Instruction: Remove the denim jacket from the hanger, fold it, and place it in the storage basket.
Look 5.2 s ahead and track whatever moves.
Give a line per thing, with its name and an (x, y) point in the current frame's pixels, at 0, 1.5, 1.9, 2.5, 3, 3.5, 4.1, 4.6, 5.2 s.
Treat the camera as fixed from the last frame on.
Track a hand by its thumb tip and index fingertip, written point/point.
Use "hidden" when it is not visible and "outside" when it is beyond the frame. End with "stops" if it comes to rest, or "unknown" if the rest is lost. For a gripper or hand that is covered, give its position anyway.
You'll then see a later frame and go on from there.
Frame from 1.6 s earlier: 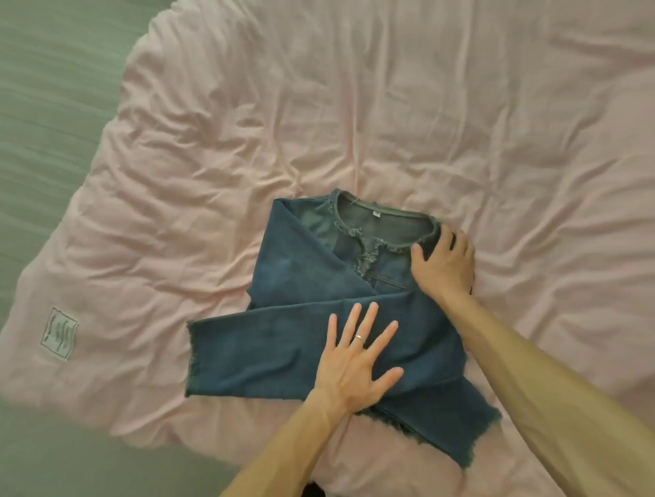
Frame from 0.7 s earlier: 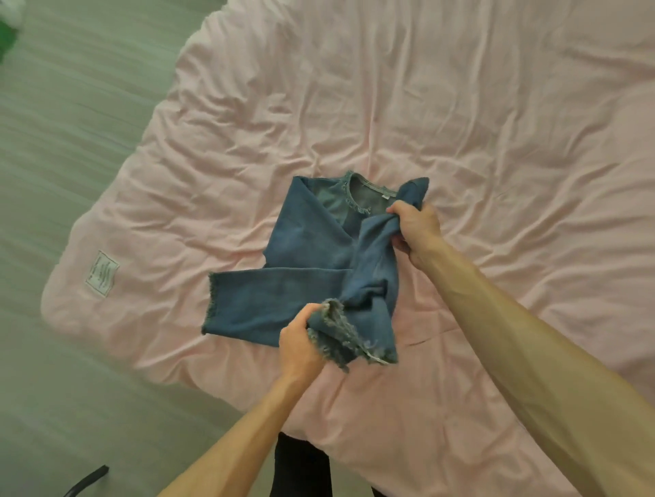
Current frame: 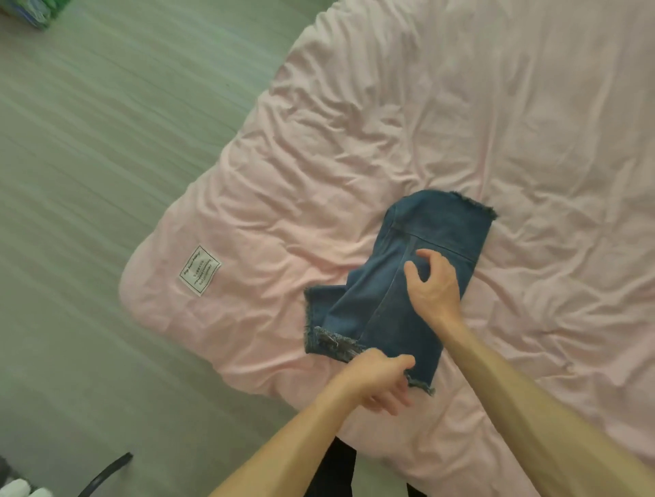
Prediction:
blue denim jacket: (404, 287) (418, 290) (433, 279) (485, 197) (480, 220) (456, 230) (447, 239) (438, 242) (447, 241)
left hand: (410, 356)/(405, 384) (365, 309)/(360, 311) (374, 290)/(379, 302) (456, 195)/(421, 194) (445, 211)/(425, 208) (417, 213)/(397, 225) (398, 218)/(368, 206) (420, 227)/(409, 200) (424, 215)/(411, 220)
right hand: (409, 263)/(417, 253) (443, 344)/(442, 361) (460, 337)/(453, 337) (490, 234)/(486, 232) (487, 253)/(488, 251) (475, 255)/(466, 266) (485, 268)/(487, 276) (456, 247)/(473, 231) (476, 229)/(464, 239)

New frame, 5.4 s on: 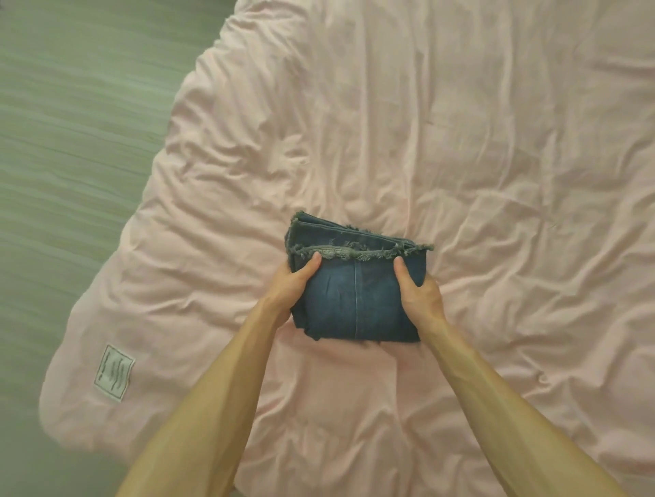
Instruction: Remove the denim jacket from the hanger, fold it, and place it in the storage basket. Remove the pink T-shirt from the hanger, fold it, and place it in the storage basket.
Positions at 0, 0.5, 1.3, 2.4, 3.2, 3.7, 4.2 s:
blue denim jacket: (356, 285) outside outside outside outside hidden hidden
left hand: (324, 255)/(322, 257) outside outside outside outside unknown
right hand: (395, 258)/(393, 266) (118, 449)/(144, 438) outside outside outside unknown

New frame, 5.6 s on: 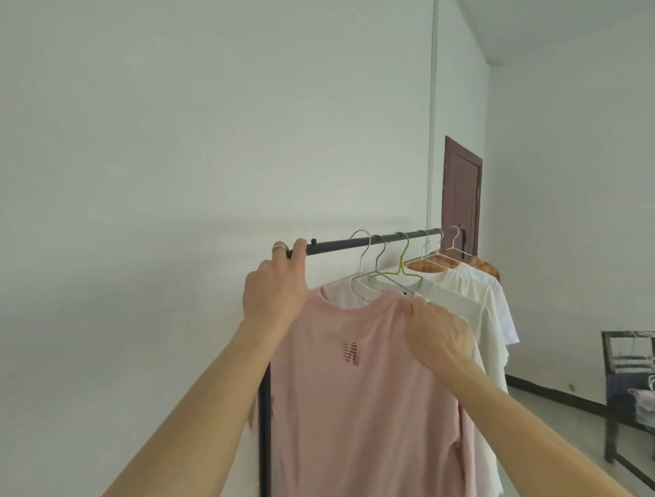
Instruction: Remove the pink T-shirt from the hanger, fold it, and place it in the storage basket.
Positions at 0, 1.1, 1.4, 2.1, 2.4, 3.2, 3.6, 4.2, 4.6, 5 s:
left hand: (282, 281)/(294, 258) outside unknown

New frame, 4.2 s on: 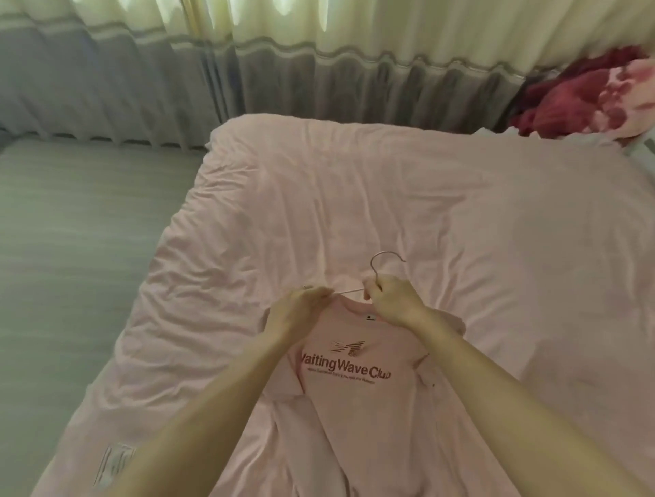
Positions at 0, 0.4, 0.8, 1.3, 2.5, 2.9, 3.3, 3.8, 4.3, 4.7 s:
pink printed T-shirt: (353, 400) (381, 393) (404, 409) (413, 405) (421, 398) (419, 403) (418, 412) (414, 412) (396, 388) (412, 401)
thin wire hanger: (374, 300) (417, 301) (452, 316) (476, 301) (487, 292) (475, 310) (469, 320) (457, 325) (456, 306) (462, 318)
left hand: (334, 291)/(334, 292) (369, 294)/(370, 294) (369, 303)/(369, 308) (371, 293)/(369, 299) (346, 254)/(331, 251) (365, 269)/(354, 267) (339, 285)/(333, 283) (331, 292)/(325, 295) (327, 246)/(321, 247) (348, 274)/(342, 267)
right hand: (366, 275)/(366, 302) (405, 280)/(410, 307) (436, 294)/(431, 320) (461, 271)/(453, 300) (468, 257)/(467, 285) (453, 277)/(452, 300) (436, 286)/(442, 311) (430, 291)/(431, 313) (436, 277)/(436, 301) (436, 287)/(443, 310)

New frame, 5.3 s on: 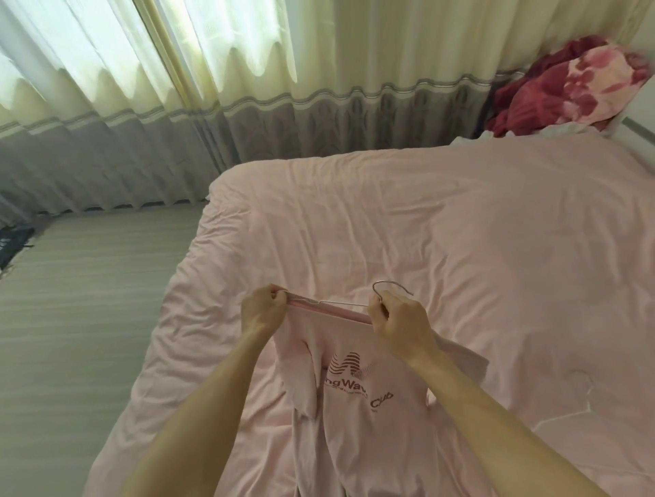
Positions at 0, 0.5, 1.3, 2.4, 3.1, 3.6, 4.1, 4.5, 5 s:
pink printed T-shirt: (363, 405) (346, 389) (383, 427) (428, 427) (413, 436) (375, 442) (331, 443) outside outside
thin wire hanger: (382, 320) (393, 236) (603, 272) (597, 445) (587, 442) stops
left hand: (278, 293)/(286, 292) (273, 303)/(283, 303) (386, 332)/(385, 341) (438, 353)/(438, 359) (401, 359)/(406, 369) (324, 339)/(316, 347) (273, 318)/(272, 327) (278, 434)/(233, 432) outside
right hand: (378, 295)/(381, 312) (429, 220)/(415, 251) (606, 290)/(597, 291) (576, 417)/(565, 417) (548, 408)/(561, 413) (385, 375)/(389, 367) (336, 367)/(346, 381) (405, 334)/(436, 366) outside

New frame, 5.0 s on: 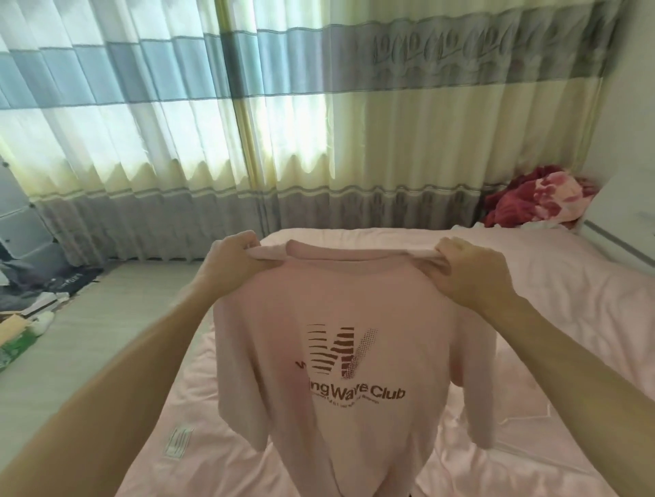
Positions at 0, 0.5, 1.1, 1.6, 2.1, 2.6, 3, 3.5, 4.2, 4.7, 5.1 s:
pink printed T-shirt: (353, 369) (345, 356) (339, 371) (340, 337) (345, 342) (349, 355) (350, 352) (351, 355) (344, 345) (322, 338) (326, 341)
left hand: (280, 256)/(254, 261) (251, 223)/(235, 241) (203, 234)/(223, 230) (282, 238)/(270, 249) (315, 286)/(309, 295) (316, 311)/(312, 317) (321, 304)/(318, 309) (334, 303)/(331, 307) (277, 333)/(268, 338) (257, 316)/(255, 321) (258, 331)/(251, 335)
right hand: (418, 259)/(446, 262) (488, 213)/(493, 220) (450, 181)/(472, 219) (406, 226)/(420, 233) (387, 285)/(396, 292) (380, 309)/(386, 316) (390, 311)/(396, 319) (377, 307)/(380, 312) (303, 322)/(303, 317) (274, 309)/(275, 305) (297, 327)/(301, 314)

